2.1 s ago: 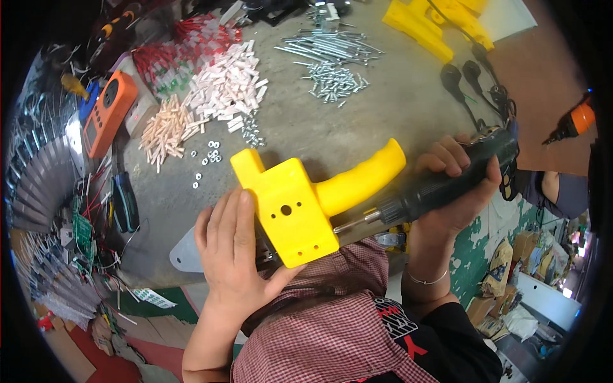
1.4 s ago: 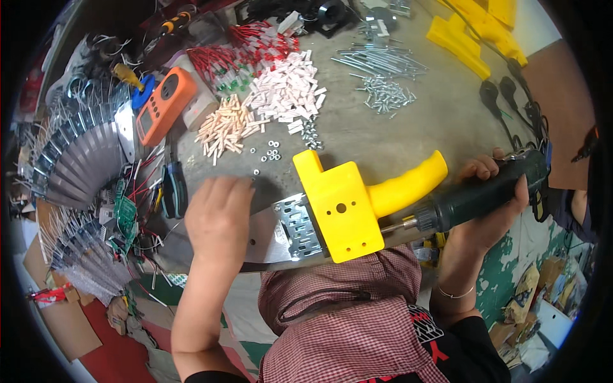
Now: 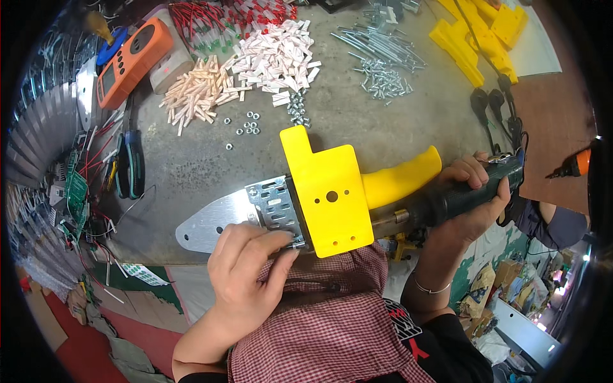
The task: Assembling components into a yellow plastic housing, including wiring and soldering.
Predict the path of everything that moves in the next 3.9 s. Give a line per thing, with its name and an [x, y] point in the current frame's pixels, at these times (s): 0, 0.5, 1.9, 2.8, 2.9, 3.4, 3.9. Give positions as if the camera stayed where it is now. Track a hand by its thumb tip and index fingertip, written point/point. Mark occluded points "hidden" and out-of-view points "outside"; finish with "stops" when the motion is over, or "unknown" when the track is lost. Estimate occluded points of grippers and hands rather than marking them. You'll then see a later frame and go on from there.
yellow plastic housing with metal heating plate: [331, 199] [333, 196] [341, 200] [305, 209] [308, 208] [312, 213] [314, 215]
dark green electric screwdriver: [465, 196] [466, 195] [471, 195] [500, 140] stops
small metal nut: [296, 243] [298, 245] [308, 246] hidden hidden hidden hidden
left hand: [286, 251]/[279, 243] [289, 250]/[287, 242] [297, 252]/[294, 246] [274, 263]/[240, 198] [274, 259]/[242, 195] [275, 262]/[248, 201] [281, 261]/[251, 206]
right hand: [506, 179]/[487, 156] [507, 181]/[489, 159] [517, 186]/[498, 163] [307, 106]/[317, 103] [254, 49]/[257, 38] [275, 21]/[272, 15] [264, 16]/outside

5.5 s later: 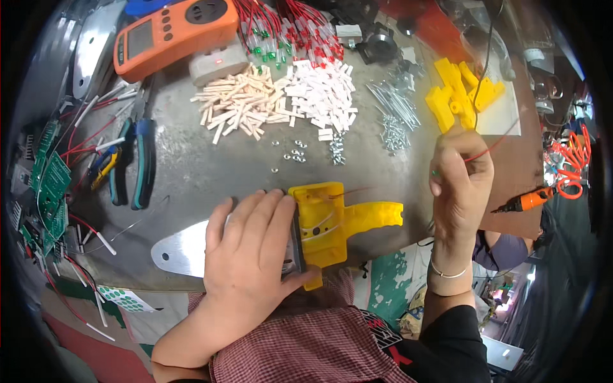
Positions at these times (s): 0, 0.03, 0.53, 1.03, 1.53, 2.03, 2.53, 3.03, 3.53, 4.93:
yellow plastic housing with metal heating plate: [317, 228] [320, 229] [320, 232] [319, 234] [347, 244] [357, 248] [357, 256] [341, 229] [334, 234] [333, 233]
green indicator light with wires: [460, 165] [467, 169] [341, 202] [328, 210] [323, 281] [271, 323] [302, 241] [324, 181] [320, 190] [316, 197]
left hand: [306, 272]/[292, 200] [307, 273]/[293, 203] [305, 269]/[291, 198] [307, 272]/[295, 201] [322, 285]/[331, 215] [317, 257]/[323, 220] [312, 249]/[284, 215] [285, 187]/[300, 164] [277, 179]/[281, 131] [312, 212]/[313, 209]
right hand: [408, 185]/[411, 176] [435, 185]/[439, 171] [324, 205]/[323, 194] [326, 210]/[329, 202] [393, 256]/[396, 225] [384, 260]/[392, 239] [378, 269]/[388, 249] [342, 208]/[345, 185] [323, 200]/[330, 188] [345, 225]/[355, 218]

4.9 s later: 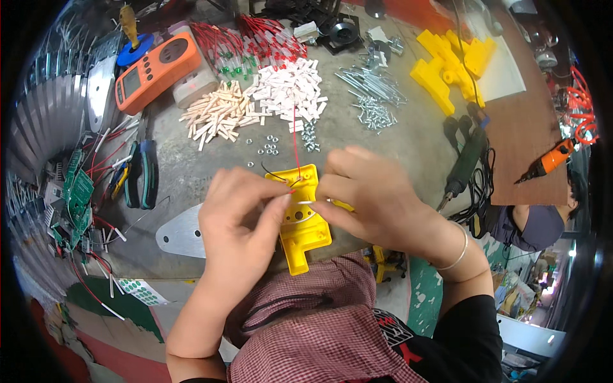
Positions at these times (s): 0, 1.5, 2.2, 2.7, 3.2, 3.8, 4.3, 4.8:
green indicator light with wires: [285, 184] [294, 179] [302, 187] [285, 183] [285, 183] [283, 189] [286, 187] [286, 182]
left hand: [283, 198]/[281, 194] [291, 202]/[295, 193] [298, 199]/[299, 194] [265, 185]/[256, 172] [242, 194]/[242, 177] [287, 236]/[297, 217] [298, 226]/[311, 209] [300, 222]/[312, 213]
right hand: [323, 209]/[332, 200] [320, 196]/[321, 189] [319, 198]/[322, 210] [314, 229]/[316, 217] [328, 236]/[333, 230] [331, 228]/[329, 220] [332, 224]/[330, 213] [328, 225]/[320, 227]

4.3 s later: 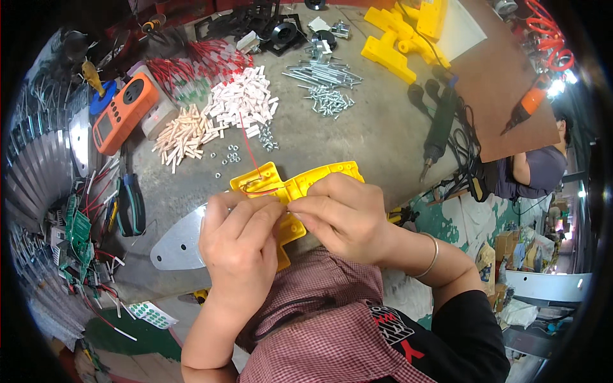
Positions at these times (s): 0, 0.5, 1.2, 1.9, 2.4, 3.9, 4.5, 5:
yellow plastic housing with metal heating plate: [272, 205] [272, 205] [272, 205] [266, 210] [242, 208] [269, 198] stops
black power cord with plug: hidden hidden hidden [479, 119] [492, 90] [421, 132] [421, 125] [419, 121]
left hand: [270, 222]/[276, 204] [271, 219]/[277, 207] [272, 222]/[276, 216] [264, 259]/[217, 212] [239, 251]/[177, 200] [327, 245]/[330, 227] [329, 255]/[333, 238] [216, 131]/[216, 119]
right hand: [303, 214]/[295, 204] [296, 215]/[292, 220] [294, 205]/[295, 213] [393, 122]/[391, 120] [489, 88]/[497, 94] [462, 144]/[472, 139] [357, 253]/[357, 243] [321, 195]/[319, 189]

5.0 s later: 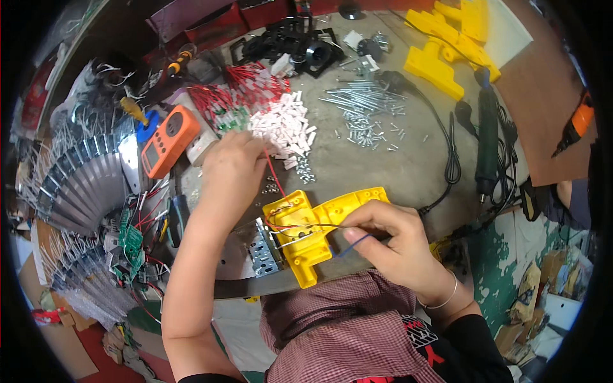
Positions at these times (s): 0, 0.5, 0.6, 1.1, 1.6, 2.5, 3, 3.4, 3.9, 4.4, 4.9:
black power cord with plug: [452, 168] [456, 171] [460, 173] [467, 174] [465, 172] [467, 176] [470, 176] [463, 177] [456, 177] [449, 171] [422, 189]
small white insulating sleeve: hidden [279, 234] [280, 233] [283, 239] [305, 236] [327, 246] hidden hidden hidden hidden hidden
left hand: [260, 158]/[259, 147] [297, 239]/[283, 231] [297, 237]/[284, 232] [298, 244]/[290, 236] [293, 244]/[297, 238] [315, 248]/[315, 239] [332, 253]/[334, 246] [354, 254]/[354, 244] [332, 289]/[324, 280] [343, 328]/[339, 302] [291, 240]/[292, 231]
right hand: [350, 232]/[349, 227] [343, 240]/[348, 235] [343, 239]/[350, 233] [345, 237]/[358, 236] [344, 241]/[357, 241] [356, 248]/[359, 252] [360, 242]/[356, 245] [375, 246]/[378, 238] [356, 290]/[356, 275] [375, 265]/[375, 259] [325, 223]/[319, 212]

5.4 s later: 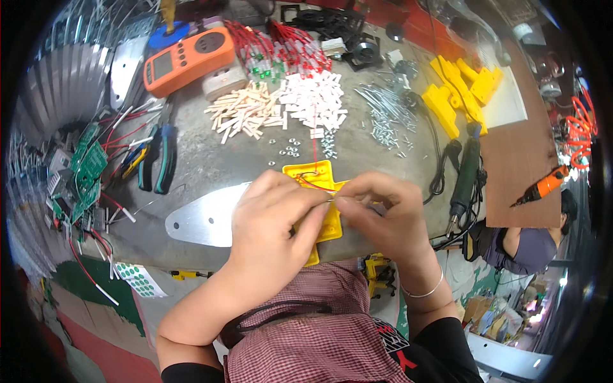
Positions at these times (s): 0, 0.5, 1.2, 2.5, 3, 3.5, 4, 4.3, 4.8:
red indicator light with wires: [315, 165] [315, 165] [315, 165] [315, 165] [349, 165] [357, 173] [356, 183] [352, 186] [362, 185]
black power cord with plug: [438, 182] [437, 178] [444, 178] [451, 165] [457, 170] [457, 174] stops
left hand: [319, 208]/[320, 196] [319, 218]/[328, 208] [317, 223]/[326, 213] [278, 213]/[300, 207] [343, 170]/[344, 165] [344, 179]/[344, 176] [346, 187]/[346, 184] [341, 187]/[345, 179] [347, 188]/[350, 180]
right hand: [338, 205]/[339, 196] [333, 197]/[331, 201] [347, 220]/[352, 213] [387, 187]/[390, 181] [378, 179]/[378, 165] [372, 179]/[374, 167] [366, 182]/[368, 179] [368, 189]/[376, 171] [373, 191]/[379, 180]

